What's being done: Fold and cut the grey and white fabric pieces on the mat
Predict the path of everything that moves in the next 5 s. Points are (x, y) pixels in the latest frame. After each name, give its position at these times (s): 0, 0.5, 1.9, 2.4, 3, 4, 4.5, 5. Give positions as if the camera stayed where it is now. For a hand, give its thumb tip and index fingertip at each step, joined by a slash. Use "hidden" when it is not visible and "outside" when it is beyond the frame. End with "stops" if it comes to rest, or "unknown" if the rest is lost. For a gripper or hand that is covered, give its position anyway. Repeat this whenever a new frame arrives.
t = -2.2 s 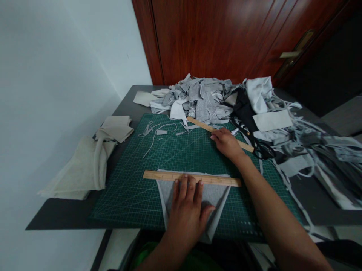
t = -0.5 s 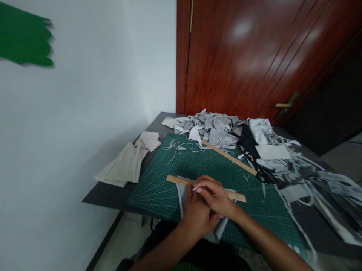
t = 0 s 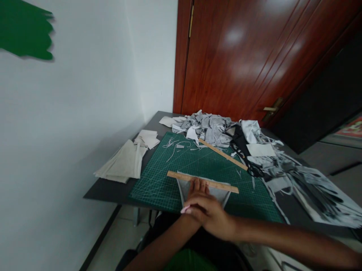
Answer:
pink tailor's chalk: (185, 209) (182, 169) (187, 172) (179, 171) hidden hidden hidden (234, 179)
left hand: (214, 198)/(208, 184) (222, 206)/(208, 183) (223, 206)/(208, 184) (223, 205)/(209, 185) (225, 206)/(207, 183) (226, 206)/(207, 181) (225, 206)/(208, 182) (224, 204)/(208, 181)
right hand: (187, 209)/(181, 209) (181, 169)/(180, 170) (188, 173)/(188, 176) (181, 171)/(179, 174) (197, 176)/(196, 178) (212, 177)/(209, 181) (227, 181)/(226, 184) (235, 177)/(234, 181)

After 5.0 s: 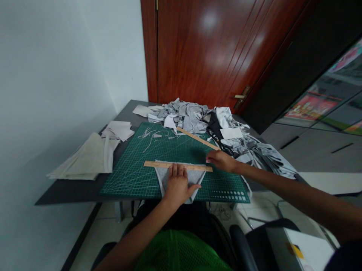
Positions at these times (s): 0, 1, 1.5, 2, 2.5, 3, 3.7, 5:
grey fabric piece: (181, 179) (183, 170) (186, 163) (185, 151) (179, 155) (177, 153) (181, 145) (183, 148)
wooden ruler: (178, 166) (180, 170) (179, 161) (185, 151) (184, 144) (184, 144) (194, 139) (196, 142)
pink tailor's chalk: (208, 161) (192, 144) stops
left hand: (199, 184)/(186, 167) (196, 183)/(187, 171) (188, 178)/(184, 163) (184, 165)/(188, 152) (170, 146)/(167, 144) (166, 144)/(169, 144) (176, 147)/(177, 149) (187, 160)/(186, 154)
right hand: (209, 160)/(208, 164) (191, 142)/(193, 143) (192, 142)/(191, 141) (188, 153)/(191, 150) (194, 152)/(195, 152) (194, 153)/(195, 153) (205, 140)/(205, 140) unknown

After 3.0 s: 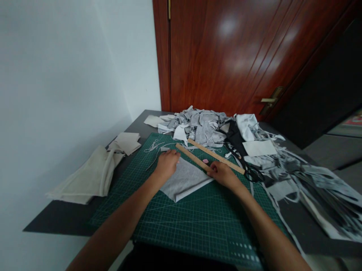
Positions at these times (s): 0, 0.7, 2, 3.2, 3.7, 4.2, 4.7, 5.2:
grey fabric piece: (183, 179) (189, 170) (195, 175) (194, 177) (198, 186) (195, 191) (193, 199) (194, 203)
wooden ruler: (196, 160) (209, 154) (212, 158) stops
black scissors: (247, 167) (247, 167) hidden (235, 162) (210, 170) (205, 173) (199, 178) (194, 179)
left hand: (174, 160)/(177, 161) (185, 165)/(187, 167) (198, 184)/(198, 174) (202, 193)/(198, 174) (196, 193)/(208, 190) (199, 214)/(202, 208) (204, 234)/(202, 227) (203, 238)/(204, 234)
right hand: (209, 173)/(209, 173) (223, 157)/(222, 156) unknown

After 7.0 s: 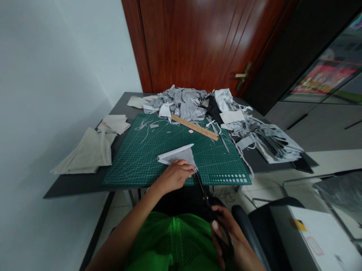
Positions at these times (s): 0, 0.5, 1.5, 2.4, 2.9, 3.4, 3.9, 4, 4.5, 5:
black scissors: (209, 207) (207, 208) (208, 207) (208, 207) (208, 207) (210, 206) (207, 199) stops
right hand: (213, 220)/(210, 210) (211, 224)/(207, 209) (210, 222)/(208, 210) (209, 222)/(207, 210) (210, 222)/(208, 210) (211, 220)/(207, 210) (207, 211)/(206, 203) (206, 211)/(206, 203) (206, 208)/(205, 200) (206, 208)/(205, 200)

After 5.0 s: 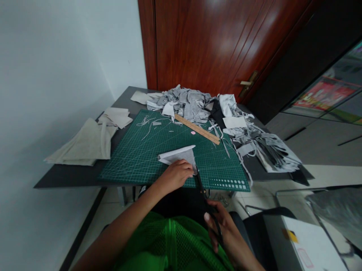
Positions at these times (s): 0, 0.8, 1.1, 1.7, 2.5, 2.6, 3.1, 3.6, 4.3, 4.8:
black scissors: (205, 199) (205, 201) (205, 201) (205, 203) (208, 205) (208, 203) (200, 193) (199, 191) (200, 193) (199, 194)
left hand: (192, 175)/(193, 177) (191, 176)/(194, 178) (191, 176)/(193, 178) (191, 175)/(193, 176) (190, 174)/(192, 177) (188, 173)/(192, 176) (187, 173)/(192, 177) (191, 176)/(192, 178) (193, 178)/(191, 170) (190, 169)/(190, 169)
right hand: (206, 212)/(204, 203) (205, 217)/(203, 206) (205, 217)/(203, 206) (206, 219)/(204, 207) (212, 217)/(206, 210) (211, 214)/(206, 208) (200, 203)/(200, 198) (199, 202)/(197, 197) (198, 205)/(198, 198) (199, 205)/(198, 199)

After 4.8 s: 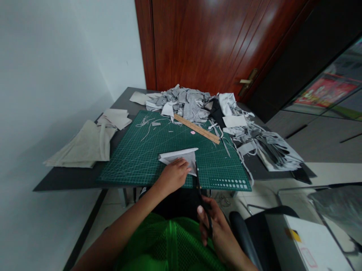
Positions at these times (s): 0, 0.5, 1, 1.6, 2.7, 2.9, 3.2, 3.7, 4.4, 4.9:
grey fabric piece: (183, 159) (183, 159) (183, 159) (183, 159) (183, 159) (183, 159) (183, 160) (183, 159) (184, 165) (187, 172)
black scissors: (200, 195) (199, 196) (200, 197) (200, 196) (200, 198) (200, 198) (200, 198) (200, 198) (203, 200) (207, 206)
left hand: (190, 169)/(190, 170) (189, 169)/(189, 169) (190, 172)/(190, 172) (193, 175)/(193, 169) (194, 176)/(194, 168) (193, 175)/(194, 168) (194, 176)/(194, 168) (194, 176)/(194, 168) (196, 183)/(190, 181) (190, 174)/(195, 175)
right hand: (199, 207)/(198, 200) (199, 210)/(199, 201) (199, 208)/(199, 202) (200, 208)/(200, 202) (199, 210)/(199, 203) (200, 210)/(198, 202) (200, 210)/(199, 203) (199, 211)/(198, 203) (206, 211)/(202, 207) (211, 220)/(205, 212)

